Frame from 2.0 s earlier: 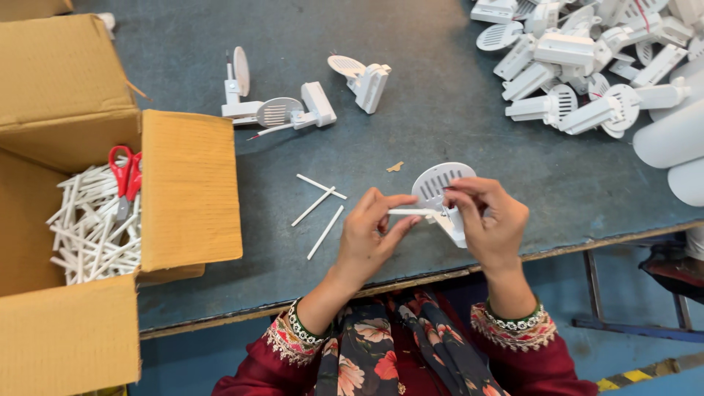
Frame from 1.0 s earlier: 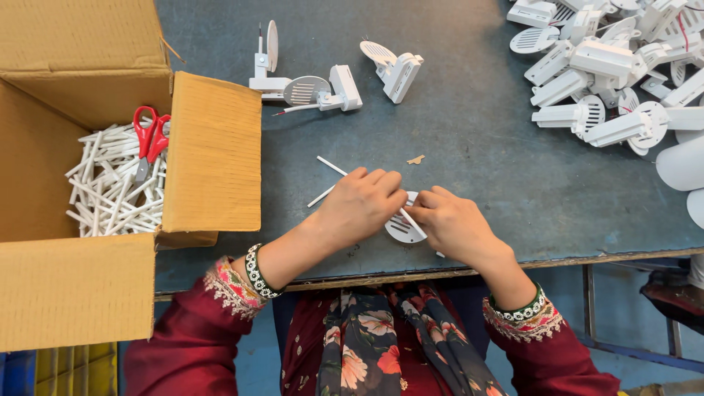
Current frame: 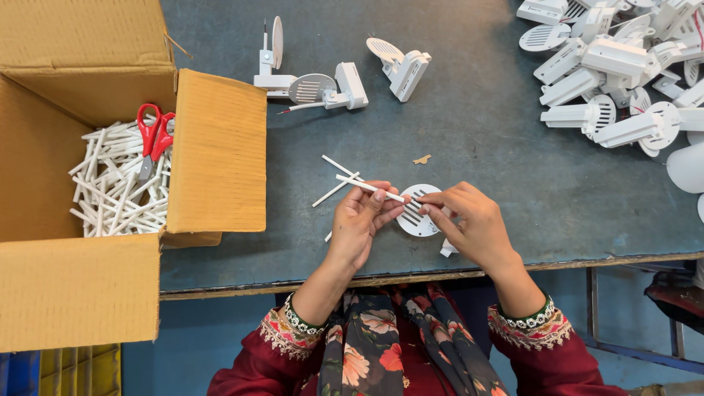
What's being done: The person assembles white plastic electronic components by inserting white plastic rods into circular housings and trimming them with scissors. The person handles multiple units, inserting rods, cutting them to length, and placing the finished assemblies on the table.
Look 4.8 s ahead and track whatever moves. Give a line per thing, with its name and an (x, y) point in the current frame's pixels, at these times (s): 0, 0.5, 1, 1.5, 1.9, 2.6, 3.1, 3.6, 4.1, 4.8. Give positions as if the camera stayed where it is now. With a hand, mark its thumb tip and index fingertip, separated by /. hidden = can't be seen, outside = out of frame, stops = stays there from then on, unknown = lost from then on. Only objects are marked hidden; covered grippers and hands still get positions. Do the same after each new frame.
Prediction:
white plastic housing with slotted disc: (427, 216) (425, 215) (424, 216) (423, 214) (425, 215) (422, 222) (438, 216) (446, 233) stops
thin white plastic rod: (370, 188) (372, 190) (370, 191) (374, 194) (380, 194) (389, 183) (399, 211) (415, 228) (422, 232) (420, 218)
left hand: (379, 191)/(387, 187) (381, 191)/(389, 187) (379, 192)/(387, 188) (385, 196)/(390, 190) (395, 200)/(398, 193) (409, 195)/(410, 194) (422, 212)/(425, 211) (438, 238)/(437, 234) (447, 242)/(442, 245) (440, 237)/(430, 229)
right hand: (425, 210)/(423, 197) (421, 209)/(417, 198) (422, 208)/(422, 199) (419, 207)/(417, 198) (417, 212)/(419, 195) (422, 233)/(426, 215) (435, 228)/(448, 224) (438, 251)/(454, 246) (446, 252)/(460, 245) (439, 250)/(451, 246)

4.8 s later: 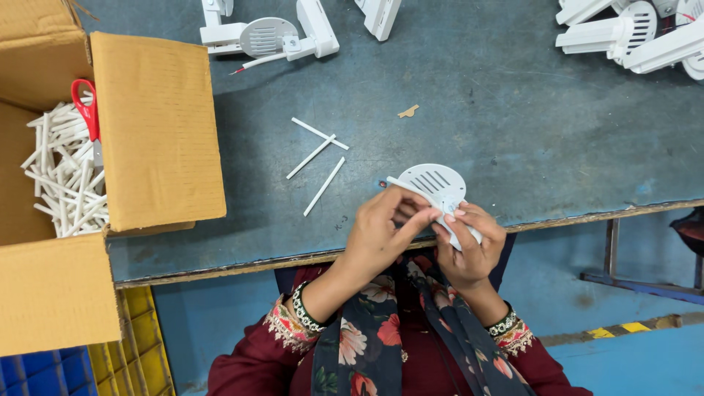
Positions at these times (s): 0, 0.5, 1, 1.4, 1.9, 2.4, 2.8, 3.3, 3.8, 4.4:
white plastic housing with slotted disc: (442, 202) (440, 203) (444, 202) (441, 205) (427, 208) (423, 202) (424, 197) (428, 197) (426, 197) (423, 192)
thin white plastic rod: (410, 189) (406, 197) (415, 189) (412, 195) (404, 213) (402, 204) (401, 197) (411, 196) (406, 193) (393, 191)
left hand: (433, 211)/(422, 201) (419, 204)/(427, 201) (421, 201)/(432, 189) (429, 208)/(423, 201) (397, 226)/(393, 206) (407, 208)/(401, 200) (398, 203)/(398, 187) (412, 205)/(413, 180) (397, 193)/(393, 190) (371, 194)/(372, 176)
right hand: (435, 222)/(448, 218) (432, 225)/(443, 222) (436, 225)/(448, 221) (433, 227)/(441, 224) (433, 225)/(439, 225) (432, 208)/(439, 198) (433, 203)/(444, 195) (431, 203)/(443, 195) (432, 203)/(444, 196) (435, 197)/(447, 190)

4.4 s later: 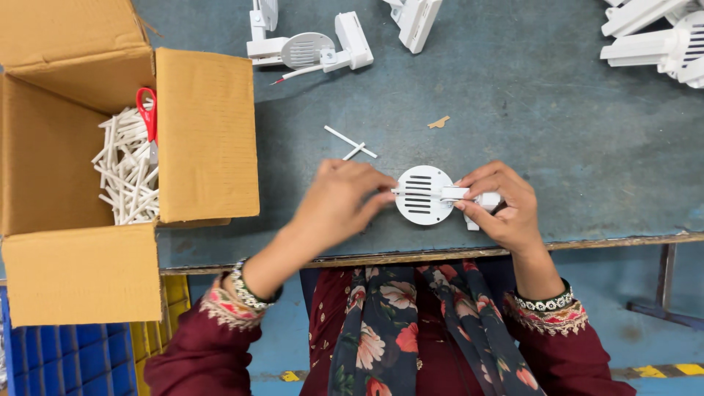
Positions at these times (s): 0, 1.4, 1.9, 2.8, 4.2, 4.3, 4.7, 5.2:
white plastic housing with slotted disc: (444, 196) (439, 197) (422, 188) (385, 188) (377, 195) (374, 195) (370, 195) (380, 189)
thin white plastic rod: (414, 192) hidden (382, 181) hidden (354, 167) (351, 167) (350, 160) (351, 154)
red-handled scissors: (148, 121) (148, 121) (148, 121) (158, 133) (399, 159) (401, 158) (420, 156) (472, 98)
left hand: (392, 194)/(394, 178) (422, 201)/(417, 195) (379, 185)/(376, 170) (356, 160)/(356, 157) (353, 157)/(363, 154) (352, 156)/(361, 153) (345, 151)/(359, 145) (353, 157)/(356, 145)
right hand: (457, 200)/(468, 194) (448, 203)/(458, 199) (435, 195)/(441, 192) (150, 116)/(145, 116) (414, 206)/(397, 150) (418, 204)/(400, 151) (438, 192)/(419, 149) (412, 207)/(414, 154)

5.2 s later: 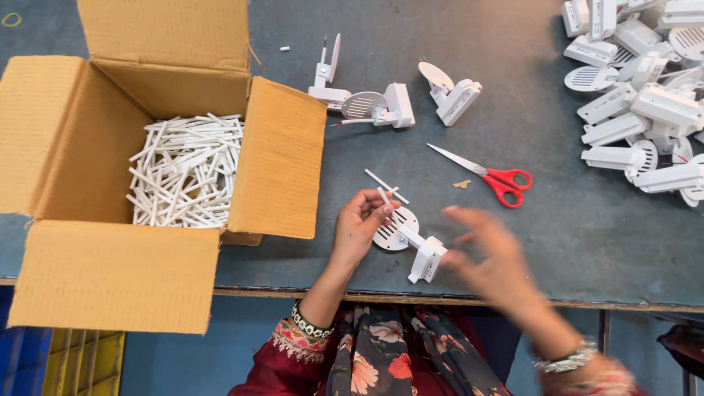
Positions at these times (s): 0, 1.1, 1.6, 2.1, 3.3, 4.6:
white plastic housing with slotted disc: (409, 238) (458, 256) (457, 257) (461, 259) (456, 257) (454, 256)
thin white plastic rod: (387, 202) (437, 252) (440, 254) hidden hidden hidden
left hand: (390, 205)/(391, 196) (433, 250)/(423, 251) (435, 257)/(431, 250) (445, 258)/(437, 253) (443, 259)/(437, 250) (435, 256)/(426, 253)
right hand: (444, 258)/(455, 212) (459, 264)/(487, 252) (460, 264)/(485, 249) (464, 260)/(484, 244) (464, 254)/(479, 239) (463, 251)/(474, 240)

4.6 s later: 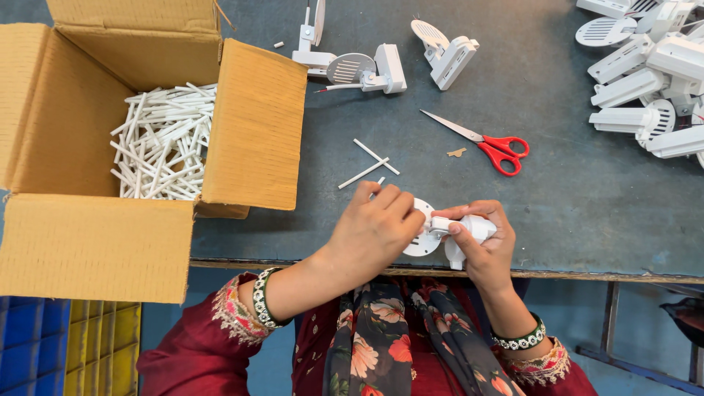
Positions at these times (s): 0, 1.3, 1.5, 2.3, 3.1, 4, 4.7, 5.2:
white plastic housing with slotted disc: (442, 229) (436, 230) (437, 228) (438, 231) (432, 235) (436, 235) (547, 106) (372, 22)
thin white plastic rod: hidden hidden hidden (420, 222) hidden (417, 224) (551, 62) (452, 18)
white plastic housing with slotted disc and rod: (367, 72) (367, 72) (367, 72) (367, 72) (367, 72) (367, 72) (367, 72) (347, 74)
left hand: (418, 228)/(408, 225) (422, 220)/(408, 215) (427, 225)/(421, 204) (413, 224)/(406, 218) (416, 235)/(408, 213) (409, 228)/(402, 220) (376, 220)/(366, 186) (359, 227)/(351, 207)
right hand: (452, 224)/(464, 212) (443, 223)/(455, 215) (445, 220)/(458, 213) (446, 223)/(457, 215) (441, 228)/(453, 217) (449, 226)/(459, 219) (562, 97)/(573, 97) (389, 0)/outside

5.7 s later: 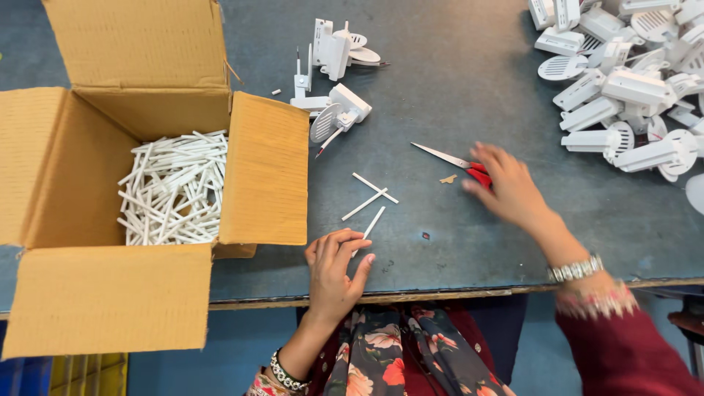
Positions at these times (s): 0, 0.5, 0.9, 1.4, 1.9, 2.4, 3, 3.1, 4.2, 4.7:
red-handled scissors: (468, 167) (433, 156) (210, 132) (220, 165) stops
thin white plastic rod: (370, 229) (370, 229) (370, 229) (370, 229) (370, 229) (391, 234) (428, 177) (437, 162) (443, 143) (459, 160)
white plastic housing with slotted disc: (634, 88) (634, 88) (634, 88) (634, 88) (635, 108) (557, 148) (531, 164) (531, 164) (510, 197) (513, 207)
white plastic housing with slotted disc: hidden hidden hidden hidden (581, 107) (509, 142) (483, 159) stops
white plastic housing with slotted disc: hidden hidden hidden hidden (589, 133) (525, 171) (517, 193) (517, 193) (520, 180) (553, 180)
white plastic housing with slotted disc: hidden hidden hidden hidden hidden (563, 120) (523, 114) stops
white plastic housing with slotted disc: (600, 140) (600, 140) (600, 140) (600, 140) (600, 140) (593, 191) (580, 166) stops
left hand: (373, 258)/(367, 243) (370, 245)/(348, 211) (368, 243)/(350, 211) (361, 245)/(355, 240) (370, 253)/(360, 242) (379, 241)/(375, 235) (427, 182)/(431, 182) (441, 169)/(439, 168) (443, 158)/(436, 155) (470, 188)/(468, 179)
right hand: (466, 187)/(473, 153) (457, 186)/(454, 154) (239, 170)/(213, 132) (523, 100)/(536, 83) (642, 96)/(653, 90) (572, 133)/(570, 124) (556, 194)/(547, 190) (541, 204)/(538, 192) (507, 223)/(519, 204) (511, 227)/(526, 223)

